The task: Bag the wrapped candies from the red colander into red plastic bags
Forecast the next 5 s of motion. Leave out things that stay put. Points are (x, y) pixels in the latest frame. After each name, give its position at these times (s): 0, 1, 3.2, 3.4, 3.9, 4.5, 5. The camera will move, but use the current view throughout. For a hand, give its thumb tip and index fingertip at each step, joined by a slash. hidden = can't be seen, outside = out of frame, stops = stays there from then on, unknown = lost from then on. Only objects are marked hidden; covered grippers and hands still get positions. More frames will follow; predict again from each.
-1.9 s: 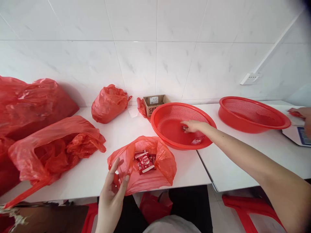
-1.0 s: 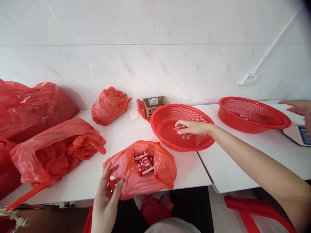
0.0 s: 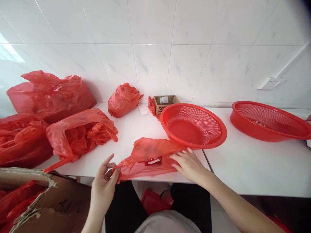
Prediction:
red plastic bag with candies: (151, 159) (140, 177) (146, 156) (143, 145) (141, 158) (144, 156) (151, 155)
left hand: (120, 166)/(114, 155) (98, 153)/(101, 145) (130, 125)/(131, 128) (121, 111)/(115, 121) (154, 142)/(153, 135) (148, 128)/(144, 135) (144, 129)/(150, 126)
right hand: (173, 161)/(169, 158) (182, 163)/(175, 161) (176, 106)/(172, 100) (181, 105)/(178, 99) (134, 126)/(129, 123) (152, 130)/(148, 128) (154, 129)/(150, 133)

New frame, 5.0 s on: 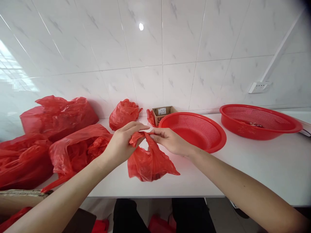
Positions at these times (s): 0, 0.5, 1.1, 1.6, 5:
red plastic bag with candies: (149, 161) (150, 146) (164, 171) (155, 151) hidden
left hand: (141, 135)/(148, 133) (126, 133)/(135, 144) (154, 139)/(152, 151) (149, 147)/(148, 146) unknown
right hand: (150, 134)/(147, 140) (164, 124)/(165, 132) (154, 133)/(153, 131) (157, 144)/(155, 139) (161, 178)/(162, 181)

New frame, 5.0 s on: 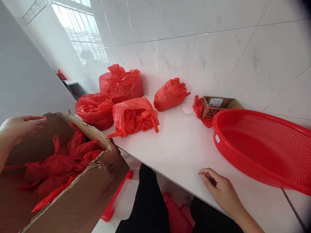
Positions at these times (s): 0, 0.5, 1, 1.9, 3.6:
red plastic bag: hidden hidden hidden (205, 151) (215, 134)
red colander: (267, 149) (267, 149) (267, 149) (267, 149) (286, 144)
large red bag of empty plastic bags: (135, 116) (136, 114) (141, 111) (139, 111) (143, 118)
right hand: (201, 176)/(200, 179) (202, 174)/(198, 175) (203, 173)/(198, 174) (205, 158)/(199, 156) outside

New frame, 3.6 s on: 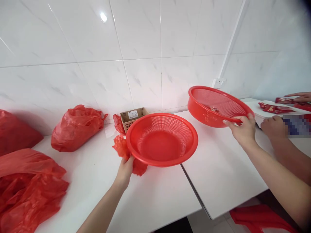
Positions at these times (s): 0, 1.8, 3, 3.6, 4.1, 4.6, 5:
red plastic bag: (127, 154) (110, 227) (120, 214) (127, 229) (122, 229) (134, 201) (132, 202)
red colander: (162, 139) (229, 125) stops
red colander: (219, 107) (146, 147) (146, 147) (151, 144) (172, 139) (172, 142) (172, 142)
handful of red wrapped candies: hidden hidden hidden hidden hidden (176, 146) (147, 139)
left hand: (138, 152)/(138, 149) outside/(56, 230) unknown
right hand: (223, 120)/(231, 119) (142, 215)/(137, 199) (112, 224)/(104, 204) (163, 167)/(159, 161) (167, 140)/(167, 133) (181, 148)/(178, 144) (150, 144)/(153, 144)

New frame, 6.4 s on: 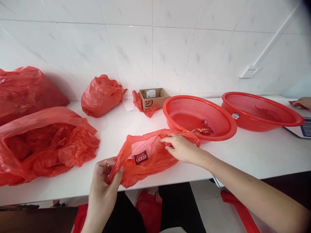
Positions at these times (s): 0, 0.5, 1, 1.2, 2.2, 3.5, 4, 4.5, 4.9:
red and white candy packet: hidden hidden (197, 129) (196, 124) hidden (157, 162) (160, 163) (156, 165) (152, 166)
small shiny red candy packet: hidden hidden hidden hidden hidden hidden hidden (201, 116) (163, 172)
left hand: (123, 166)/(114, 165) (125, 166)/(119, 161) (125, 169)/(119, 164) (124, 169)/(118, 164) (121, 171)/(115, 166) (122, 172)/(120, 170) (159, 167)/(162, 156) (152, 156)/(153, 149) (152, 158)/(152, 163)
right hand: (167, 146)/(158, 142) (167, 143)/(156, 137) (198, 137)/(196, 134) (199, 125)/(194, 126) (180, 125)/(179, 121) (203, 129)/(203, 125) unknown

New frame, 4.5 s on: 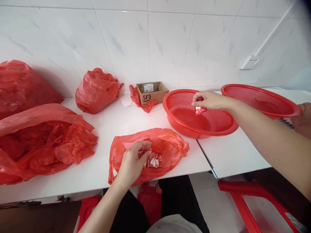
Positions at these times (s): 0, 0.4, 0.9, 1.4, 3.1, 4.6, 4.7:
red plastic bag: (147, 155) (147, 155) (140, 158) (145, 158) (153, 150) stops
red and white candy packet: (155, 160) (151, 161) (144, 155) (141, 148) (140, 158) hidden (129, 158)
small shiny red candy packet: (200, 110) (161, 167) (163, 155) (162, 157) hidden hidden hidden
white tissue: (126, 101) (126, 101) (126, 101) (126, 101) (126, 101) (124, 92) (125, 90)
left hand: (151, 151)/(152, 144) (151, 153)/(151, 158) (141, 146)/(145, 144) (132, 144)/(136, 137) (139, 150)/(140, 145) unknown
right hand: (191, 104)/(194, 105) (150, 159)/(153, 159) (159, 139)/(151, 136) (163, 161)/(156, 156) unknown

